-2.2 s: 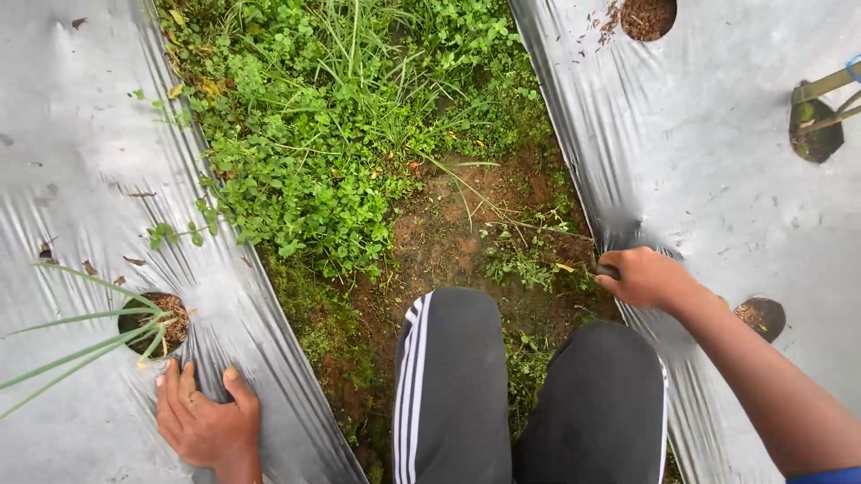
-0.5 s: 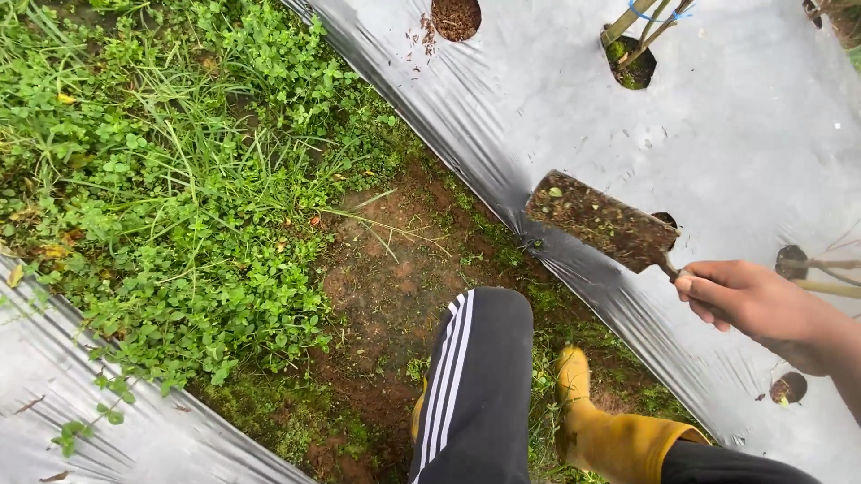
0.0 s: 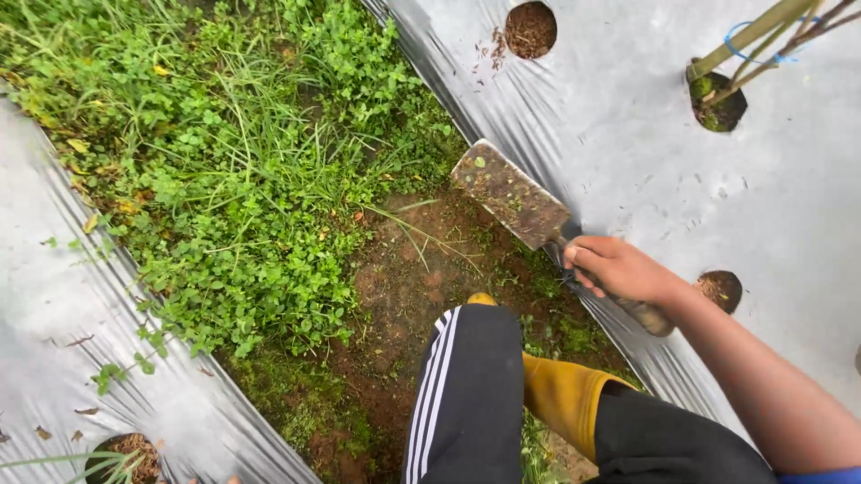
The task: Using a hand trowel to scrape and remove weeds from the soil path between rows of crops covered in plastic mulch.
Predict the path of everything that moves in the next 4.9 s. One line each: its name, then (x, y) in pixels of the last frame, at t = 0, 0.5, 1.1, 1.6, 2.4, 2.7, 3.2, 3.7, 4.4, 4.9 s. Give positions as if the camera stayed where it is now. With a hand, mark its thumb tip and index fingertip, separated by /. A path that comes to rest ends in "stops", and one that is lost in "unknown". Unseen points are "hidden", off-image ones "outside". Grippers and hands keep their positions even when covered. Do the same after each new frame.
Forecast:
flat-bladed hand trowel: (534, 215) (442, 235) (441, 234) (444, 246) (488, 209) (474, 192) (460, 210) (460, 190) (445, 168) (441, 171)
right hand: (571, 250)/(571, 274) (474, 271)/(468, 271) (478, 283)/(461, 280) (487, 289)/(467, 282) (499, 267)/(493, 251) (479, 236)/(489, 224) (463, 239)/(464, 238) (459, 226)/(464, 213) (447, 202)/(448, 205) (443, 203)/(444, 205)

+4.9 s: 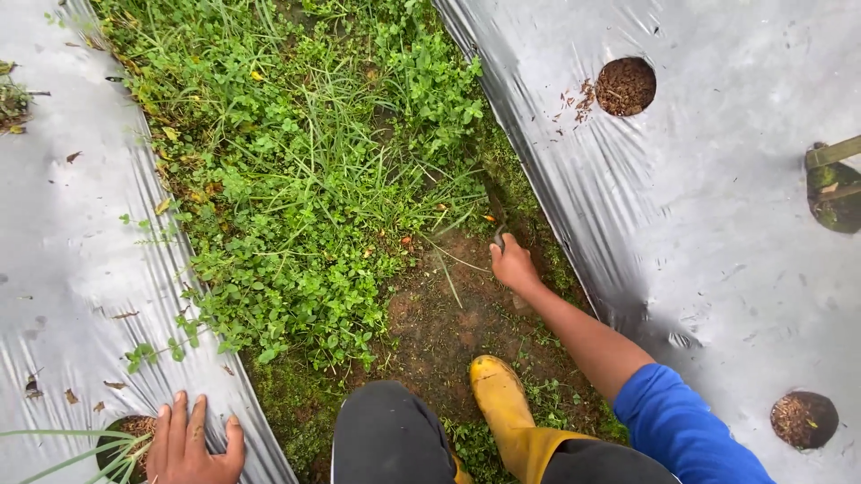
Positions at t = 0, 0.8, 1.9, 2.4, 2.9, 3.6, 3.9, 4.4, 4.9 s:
flat-bladed hand trowel: (498, 215) (501, 126) (463, 123) (468, 108) (469, 123) (473, 123) (474, 121) (472, 139) (475, 128)
right hand: (494, 249)/(495, 250) (500, 181)/(511, 181) (462, 173)/(472, 166) (462, 166)/(468, 166) (464, 172)/(472, 168) (467, 157)/(472, 162) (467, 162)/(472, 167) (467, 179)/(473, 184) (466, 170)/(473, 178)

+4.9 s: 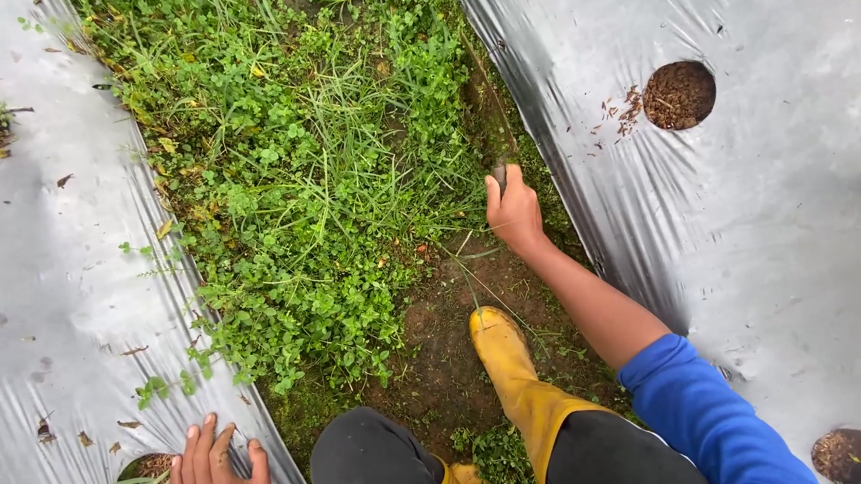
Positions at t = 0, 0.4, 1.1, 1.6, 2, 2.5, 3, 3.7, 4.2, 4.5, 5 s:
flat-bladed hand trowel: (500, 134) (497, 131) (500, 127) (497, 152) (493, 167) (492, 235) (511, 245) (518, 214) (516, 222) (511, 237) (496, 258)
right hand: (490, 180)/(497, 188) (490, 174)/(498, 181) (494, 173)/(497, 179) (487, 189)/(493, 195) (489, 207)/(493, 217) (491, 263)/(502, 273) (507, 276)/(512, 285) (512, 254)/(513, 267) (509, 259)/(510, 272) (506, 269)/(508, 280) (501, 282)/(506, 294)

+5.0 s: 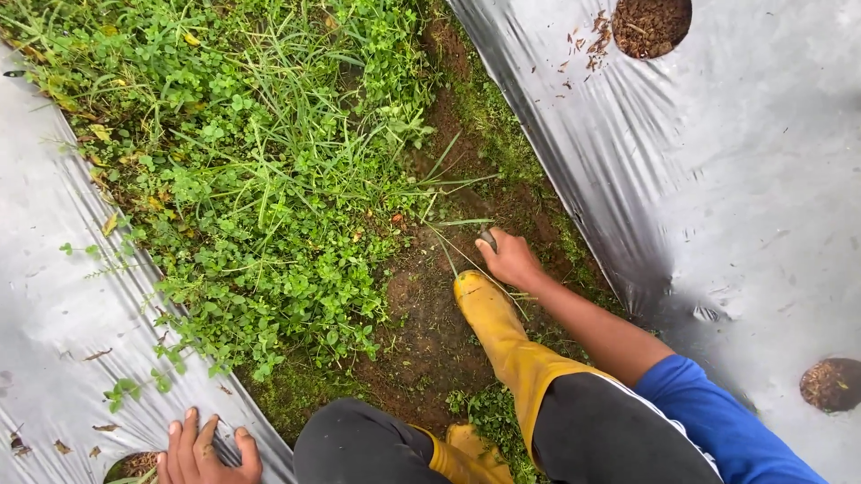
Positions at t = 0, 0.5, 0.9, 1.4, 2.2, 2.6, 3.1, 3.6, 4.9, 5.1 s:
flat-bladed hand trowel: (474, 218) (496, 218) (485, 228) (485, 225) (491, 184) (486, 184) (493, 247) (504, 289) (502, 235) (494, 196)
right hand: (481, 242)/(487, 253) (495, 244)/(503, 258) (486, 252)/(497, 266) (483, 248)/(495, 263) (488, 215)/(493, 237) (489, 224)/(494, 248) (499, 267)/(511, 281) (515, 314)/(535, 321) (510, 262)/(515, 274) (499, 234)/(505, 250)

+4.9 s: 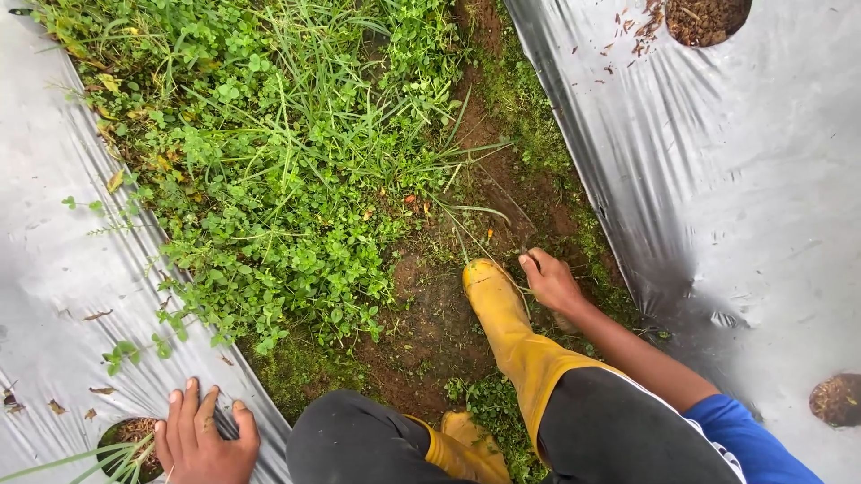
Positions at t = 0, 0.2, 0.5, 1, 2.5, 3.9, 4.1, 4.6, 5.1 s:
flat-bladed hand trowel: (517, 226) (513, 185) (496, 196) (485, 151) (452, 196) (447, 193) (441, 200) (454, 179) (440, 191)
left hand: (228, 405)/(213, 394) (231, 407)/(226, 398) (234, 408)/(237, 401) stops
right hand: (524, 254)/(527, 266) (514, 224)/(519, 241) (504, 227)/(505, 242) (491, 187)/(490, 200) (466, 217)/(473, 235) stops

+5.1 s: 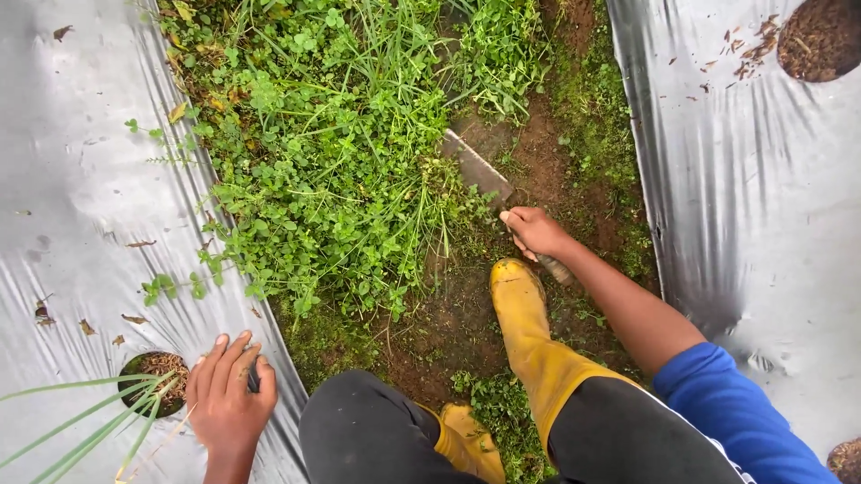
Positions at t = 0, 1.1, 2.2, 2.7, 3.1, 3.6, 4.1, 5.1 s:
flat-bladed hand trowel: (487, 181) (488, 190) (494, 194) (482, 237) (526, 193) (502, 180) (492, 179) (495, 189)
right hand: (504, 216)/(513, 238) (504, 224)/(517, 245) (511, 225)/(520, 245) (506, 264)/(516, 261) (539, 224)/(549, 236) (513, 217)/(523, 237) (509, 213)/(517, 234) (509, 219)/(523, 238)

